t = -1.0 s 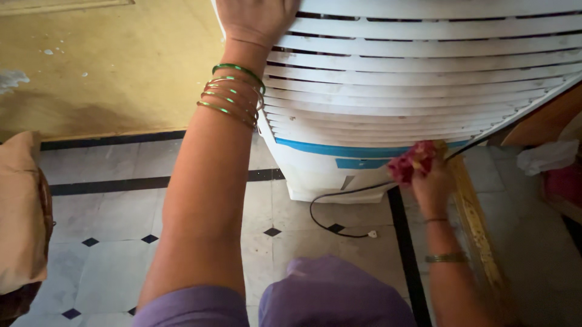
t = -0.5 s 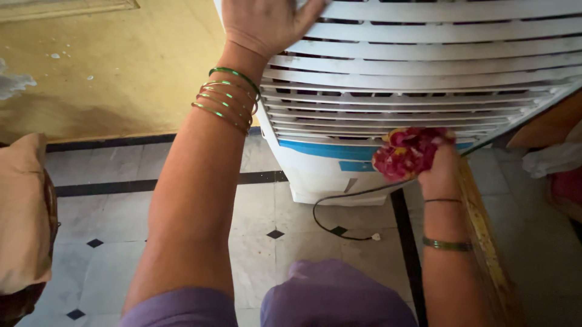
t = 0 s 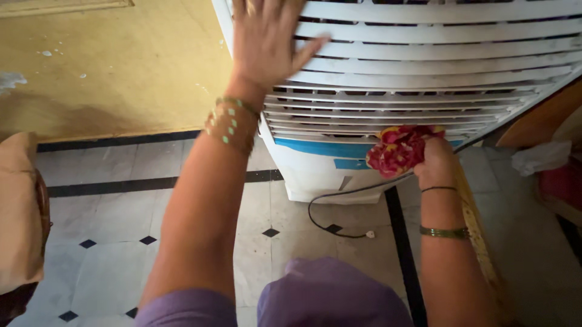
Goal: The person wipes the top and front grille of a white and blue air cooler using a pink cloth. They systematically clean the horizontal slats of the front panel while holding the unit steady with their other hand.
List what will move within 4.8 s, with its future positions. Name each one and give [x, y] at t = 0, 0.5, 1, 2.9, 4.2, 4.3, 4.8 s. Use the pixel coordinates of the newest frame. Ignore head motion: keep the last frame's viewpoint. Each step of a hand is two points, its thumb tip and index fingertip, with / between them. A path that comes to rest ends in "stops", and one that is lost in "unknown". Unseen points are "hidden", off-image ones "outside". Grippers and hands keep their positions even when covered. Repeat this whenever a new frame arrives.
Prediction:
pink and yellow cloth: [400, 151] [401, 161] [334, 156] [365, 158] [453, 160] [409, 158] [461, 155]
left hand: [325, 48]/outside [312, 116]/[325, 51] [315, 115]/[329, 48] [304, 101]/[324, 46] [307, 108]/[321, 47] stops
right hand: [423, 134]/[420, 123] [415, 155]/[423, 137] [325, 168]/[326, 149] [353, 166]/[358, 151] [442, 153]/[441, 154] [401, 162]/[400, 151] [437, 155]/[442, 142]

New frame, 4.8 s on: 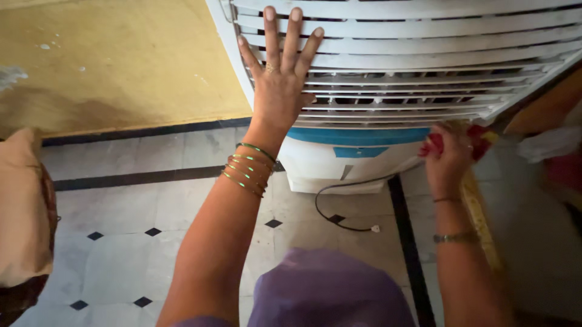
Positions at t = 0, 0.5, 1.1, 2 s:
pink and yellow cloth: [459, 141] [449, 137] [434, 132] [447, 133]
right hand: [435, 141]/[440, 128] [430, 136]/[449, 122] [416, 144]/[416, 128] [431, 132]/[432, 125]

